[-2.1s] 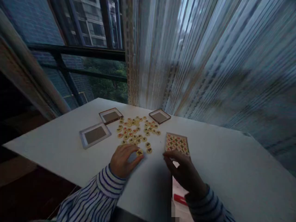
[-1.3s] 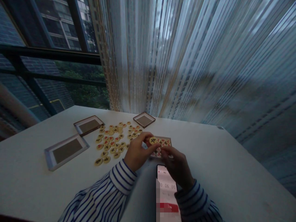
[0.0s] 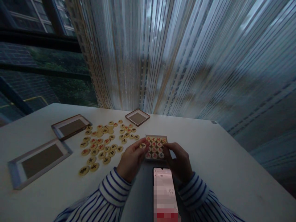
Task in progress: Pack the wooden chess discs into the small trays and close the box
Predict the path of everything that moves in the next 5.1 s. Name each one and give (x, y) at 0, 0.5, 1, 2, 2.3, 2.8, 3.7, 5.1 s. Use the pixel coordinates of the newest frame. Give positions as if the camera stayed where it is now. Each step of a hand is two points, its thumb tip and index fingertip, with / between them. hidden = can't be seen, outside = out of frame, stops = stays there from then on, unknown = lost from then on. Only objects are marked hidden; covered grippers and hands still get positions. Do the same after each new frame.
round wooden chess disc with black character: (142, 146) (149, 147) (150, 145) (155, 148) (155, 149) (158, 149) (155, 153) hidden
left hand: (146, 148)/(146, 139) (154, 151)/(150, 143) (151, 146)/(151, 141) (155, 150)/(154, 147) (154, 149)/(154, 147) (144, 144)/(145, 142) (144, 144)/(144, 143) unknown
right hand: (166, 148)/(163, 147) (164, 149)/(161, 150) (163, 150)/(160, 151) (155, 156)/(155, 149) (156, 154)/(155, 149) (158, 152)/(157, 147) (155, 155)/(154, 151) (156, 157)/(154, 152)

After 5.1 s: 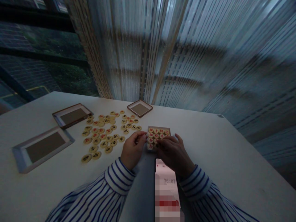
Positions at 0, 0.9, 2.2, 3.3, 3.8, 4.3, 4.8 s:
right hand: (158, 149)/(156, 143) (158, 148)/(156, 143) (173, 137)/(171, 133) (173, 137)/(171, 132) (173, 138)/(170, 133) (173, 140)/(168, 136) (171, 141)/(167, 138)

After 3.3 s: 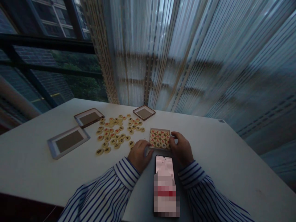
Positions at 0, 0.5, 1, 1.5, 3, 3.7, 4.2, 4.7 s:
round wooden chess disc with black character: (117, 146) (117, 146) (117, 146) (117, 146) (117, 147) (119, 146) (119, 144) (125, 146)
left hand: (150, 150)/(152, 147) (153, 160)/(152, 162) (151, 161)/(151, 162) (149, 162)/(150, 162) (117, 148)/(114, 146) (119, 148)/(116, 144) (118, 146)/(117, 141) (126, 150)/(125, 142)
right hand: (172, 137)/(170, 133) (172, 138)/(170, 134) (171, 139)/(167, 136) (169, 140)/(166, 137) (150, 151)/(147, 148) (149, 153)/(146, 149) stops

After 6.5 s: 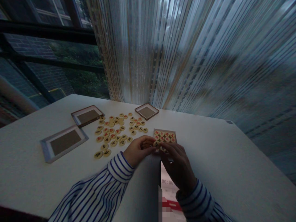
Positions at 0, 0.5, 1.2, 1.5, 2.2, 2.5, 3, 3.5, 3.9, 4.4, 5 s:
left hand: (158, 151)/(156, 142) (159, 151)/(159, 143) (159, 150)/(158, 144) (156, 145)/(154, 140) (149, 142)/(151, 138) (149, 142)/(151, 138) (149, 143)/(151, 139) (149, 143)/(152, 140) (149, 143)/(152, 139) (150, 145)/(151, 140) (153, 155)/(155, 143)
right hand: (162, 151)/(159, 145) (160, 152)/(159, 144) (159, 152)/(158, 144) (162, 150)/(161, 144) (159, 149)/(159, 143) (157, 150)/(157, 143) (157, 150)/(157, 145) (156, 150)/(157, 144) (158, 150)/(156, 146) (166, 144)/(164, 141) (175, 142)/(173, 137)

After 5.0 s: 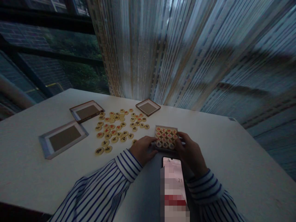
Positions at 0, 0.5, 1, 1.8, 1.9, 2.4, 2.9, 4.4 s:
left hand: (155, 151)/(157, 140) (157, 147)/(157, 141) (156, 147)/(157, 142) (152, 137)/(153, 135) (151, 136)/(152, 136) (158, 158)/(159, 159) (123, 157)/(124, 157) (108, 152)/(107, 147)
right hand: (178, 139)/(176, 133) (176, 140)/(174, 133) (176, 140)/(173, 133) (183, 137)/(180, 135) (185, 137)/(181, 135) (183, 139)/(180, 138) (175, 143)/(172, 142) (143, 155)/(140, 149)

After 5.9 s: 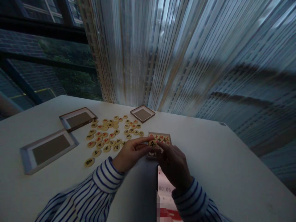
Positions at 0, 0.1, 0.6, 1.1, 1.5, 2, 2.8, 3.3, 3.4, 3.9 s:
left hand: (153, 149)/(154, 137) (153, 149)/(155, 139) (153, 150)/(155, 140) (154, 150)/(155, 140) (153, 149)/(154, 141) (142, 136)/(143, 133) stops
right hand: (157, 152)/(156, 145) (156, 152)/(156, 145) (157, 152)/(156, 146) (155, 151)/(155, 144) (153, 150)/(151, 141) (153, 141)/(152, 138) (154, 146)/(153, 145) stops

